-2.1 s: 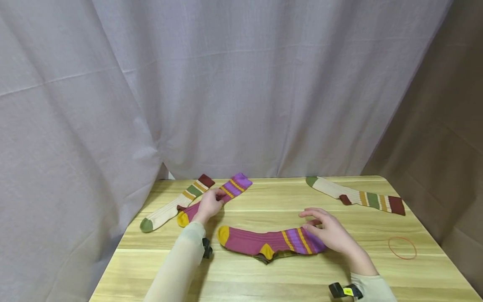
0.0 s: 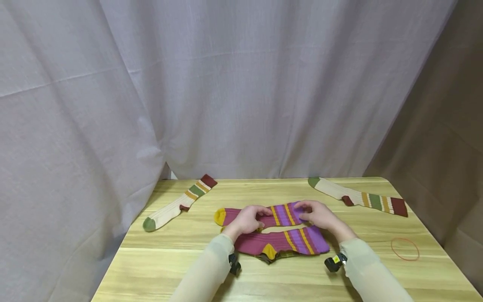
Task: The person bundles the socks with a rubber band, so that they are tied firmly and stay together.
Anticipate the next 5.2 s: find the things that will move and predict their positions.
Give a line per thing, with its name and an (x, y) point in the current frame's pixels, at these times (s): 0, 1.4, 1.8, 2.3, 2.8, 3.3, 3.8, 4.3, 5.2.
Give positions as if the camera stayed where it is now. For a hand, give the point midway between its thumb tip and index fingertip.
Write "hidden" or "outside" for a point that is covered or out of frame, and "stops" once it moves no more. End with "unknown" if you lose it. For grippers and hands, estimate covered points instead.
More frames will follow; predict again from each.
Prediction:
left hand: (276, 219) (230, 207) (223, 213) (228, 214) (230, 215) (230, 215) (229, 214) (229, 213) (228, 203)
right hand: (304, 211) (307, 214) (307, 213) (305, 216) (305, 216) (305, 216) (305, 217) (306, 213) (320, 197)

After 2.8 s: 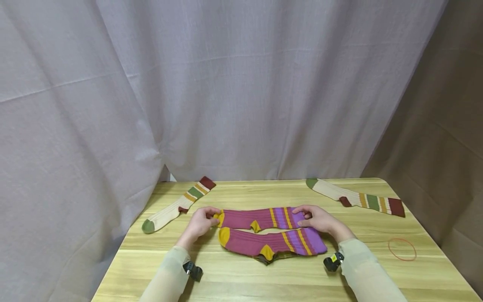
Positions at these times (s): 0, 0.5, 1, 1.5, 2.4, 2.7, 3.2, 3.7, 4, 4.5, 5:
purple sock with yellow stripes: (260, 218) (260, 219) (260, 218) (261, 220) (265, 213) (267, 220) (266, 230) (268, 237) (269, 239) stops
left hand: (228, 216) (228, 216) (228, 216) (227, 214) (226, 204) (227, 210) (225, 215) (230, 222) (231, 224) (231, 229) (232, 231)
right hand: (303, 217) (303, 217) (302, 218) (303, 214) (317, 198) (320, 204) (319, 213) (320, 219) (320, 220) (318, 225) (321, 231)

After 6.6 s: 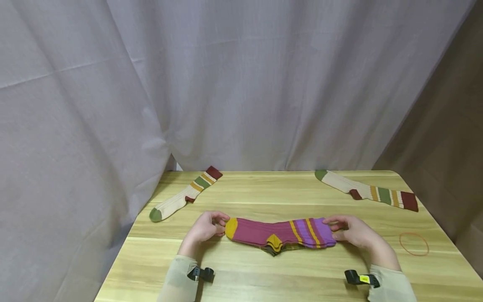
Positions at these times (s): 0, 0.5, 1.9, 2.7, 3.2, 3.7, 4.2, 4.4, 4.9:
cream sock with green stripes: (187, 193) (187, 193) (198, 196) (244, 203) (252, 204) stops
left hand: (235, 224) (234, 218) (218, 192) (264, 202) (272, 204) (272, 203) (262, 197) (238, 188) (220, 191)
right hand: (336, 228) (337, 223) (334, 215) (314, 202) (300, 205) (297, 206) stops

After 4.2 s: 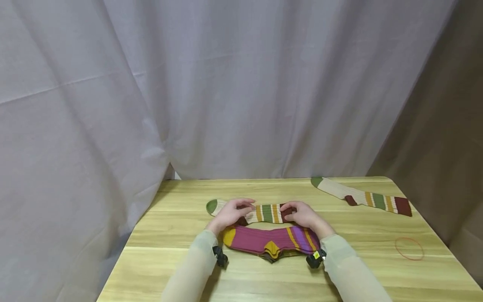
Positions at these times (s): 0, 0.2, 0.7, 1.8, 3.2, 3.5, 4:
left hand: (260, 204) (236, 196) (218, 199) (219, 204) (217, 202) (217, 200) (218, 196)
right hand: (290, 214) (290, 213) (290, 213) (290, 213) (291, 213) (291, 212) (294, 203)

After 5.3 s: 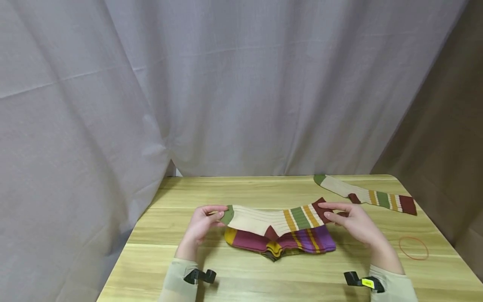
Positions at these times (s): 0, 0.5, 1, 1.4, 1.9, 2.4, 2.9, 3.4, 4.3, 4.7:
cream sock with green stripes: (275, 221) (277, 227) (277, 231) (278, 234) stops
left hand: (234, 211) (237, 216) (237, 219) (238, 222) (238, 228) (235, 227) (231, 219) (258, 222) (284, 241) (284, 240)
right hand: (329, 208) (330, 213) (331, 218) (329, 224) (330, 232) (332, 231) (335, 227) (335, 219) (340, 213) (351, 200)

